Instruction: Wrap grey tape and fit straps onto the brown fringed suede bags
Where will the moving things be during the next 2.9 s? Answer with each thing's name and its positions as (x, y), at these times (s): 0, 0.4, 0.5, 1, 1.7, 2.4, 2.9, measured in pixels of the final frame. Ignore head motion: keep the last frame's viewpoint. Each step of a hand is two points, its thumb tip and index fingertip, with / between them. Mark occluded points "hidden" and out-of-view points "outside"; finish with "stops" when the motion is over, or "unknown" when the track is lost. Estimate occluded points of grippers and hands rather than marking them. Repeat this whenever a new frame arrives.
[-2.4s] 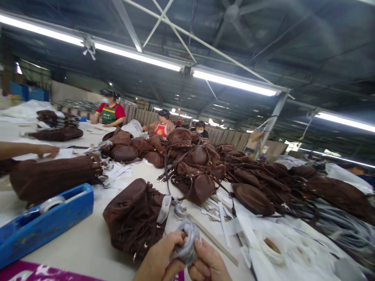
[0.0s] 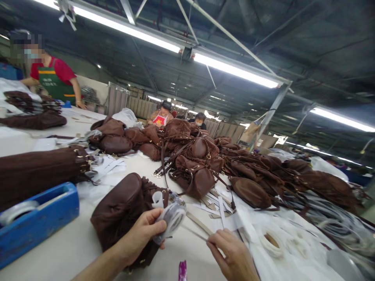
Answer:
coiled strap in grey wrapping: (171, 219) (171, 221) (170, 221) (173, 230) (177, 243) (170, 254) (171, 255)
short paper tie strip: (197, 234) (193, 243) (191, 240) (178, 233) (178, 246) (177, 252) (177, 255)
left hand: (170, 222)/(171, 223) (168, 221)/(170, 221) (167, 221)/(169, 221) (173, 230)/(174, 228) (174, 258)/(179, 256) (173, 258)/(174, 259) (176, 257)/(175, 266)
right hand: (207, 243)/(208, 251) (211, 264)/(204, 261) (203, 264)/(198, 257) (182, 247)/(174, 239) (182, 247)/(188, 255) (178, 244)/(174, 245) (181, 244)/(174, 253)

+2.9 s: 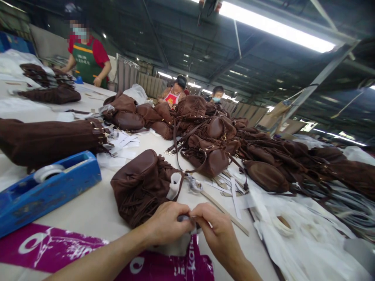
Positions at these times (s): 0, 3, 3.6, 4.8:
coiled strap in grey wrapping: (186, 222) (199, 212) (200, 212) (204, 219)
short paper tie strip: (193, 222) (198, 216) (200, 216) (203, 223)
left hand: (191, 224)/(190, 230) (200, 222)/(200, 222) (196, 224)/(197, 223) (203, 228)/(202, 232)
right hand: (196, 214)/(190, 220) (243, 255)/(239, 265) (204, 222)/(206, 237) (201, 227)/(203, 227)

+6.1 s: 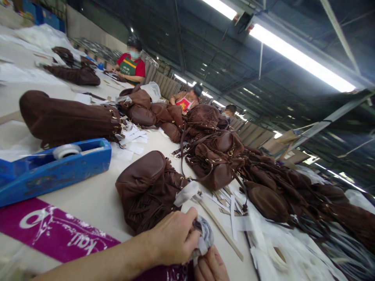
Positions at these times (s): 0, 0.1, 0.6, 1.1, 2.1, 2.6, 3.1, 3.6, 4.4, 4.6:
coiled strap in grey wrapping: (202, 236) (198, 239) (200, 241) (200, 238) (198, 233) (198, 233) (200, 228) (207, 234) (211, 230) (208, 235)
short paper tie strip: (202, 246) (199, 247) (205, 249) (205, 245) (203, 239) (202, 237) (202, 231) hidden hidden hidden
left hand: (196, 235)/(198, 228) (191, 225)/(198, 220) (194, 230)/(196, 194) (198, 235)/(192, 199) (192, 225)/(196, 214) (194, 226)/(196, 213) (191, 224)/(198, 214) (198, 237)/(208, 237) (209, 259)/(218, 246) (205, 278)/(210, 278)

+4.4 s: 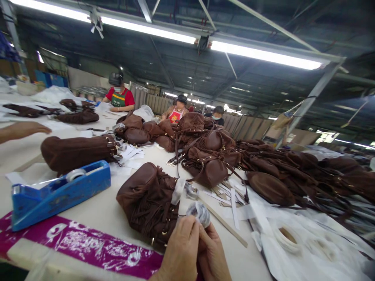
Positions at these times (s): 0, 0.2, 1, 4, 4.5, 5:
coiled strap in grey wrapping: (199, 216) (196, 221) (169, 240) hidden hidden hidden
brown fringed suede bag: (148, 201) (148, 201) (144, 186) (78, 134) stops
brown fringed suede bag: (135, 136) (135, 136) (135, 136) (138, 137) (176, 151) (176, 181)
left hand: (196, 239)/(204, 227) (192, 253)/(198, 254) (132, 231)/(142, 239) (131, 129)/(129, 128) (175, 158)/(176, 156) unknown
right hand: (198, 224)/(198, 215) (203, 230)/(199, 224) (203, 221)/(199, 219) unknown

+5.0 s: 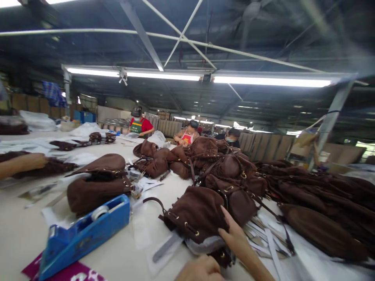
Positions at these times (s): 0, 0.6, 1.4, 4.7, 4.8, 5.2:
brown fringed suede bag: (197, 215) (208, 207) (208, 212) (211, 225) (211, 226) (209, 228)
right hand: (223, 226)/(221, 207) (231, 248)/(219, 238) (197, 254)/(189, 256) unknown

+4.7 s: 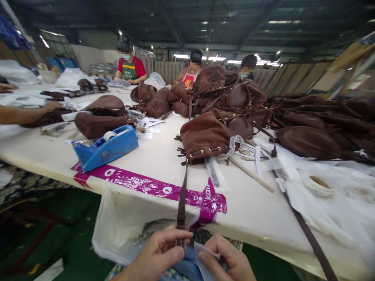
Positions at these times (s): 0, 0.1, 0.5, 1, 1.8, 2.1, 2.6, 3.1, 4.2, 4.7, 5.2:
brown fringed suede bag: (205, 137) (204, 138) (201, 139) (197, 141) (188, 140) (190, 140) (191, 139) (191, 138) (193, 139) (197, 137) (200, 135)
translucent plastic sleeve: hidden (196, 260) (165, 257) (137, 270) (82, 270) (118, 271) (133, 260) (143, 256) (141, 255) hidden hidden
left hand: (186, 254)/(193, 241) (184, 252)/(194, 248) (163, 236)/(161, 242) (143, 251)/(135, 256) (110, 235)/(108, 238) (132, 253)/(128, 252) (145, 245)/(137, 245) (147, 247)/(142, 249) (157, 236)/(163, 225) unknown

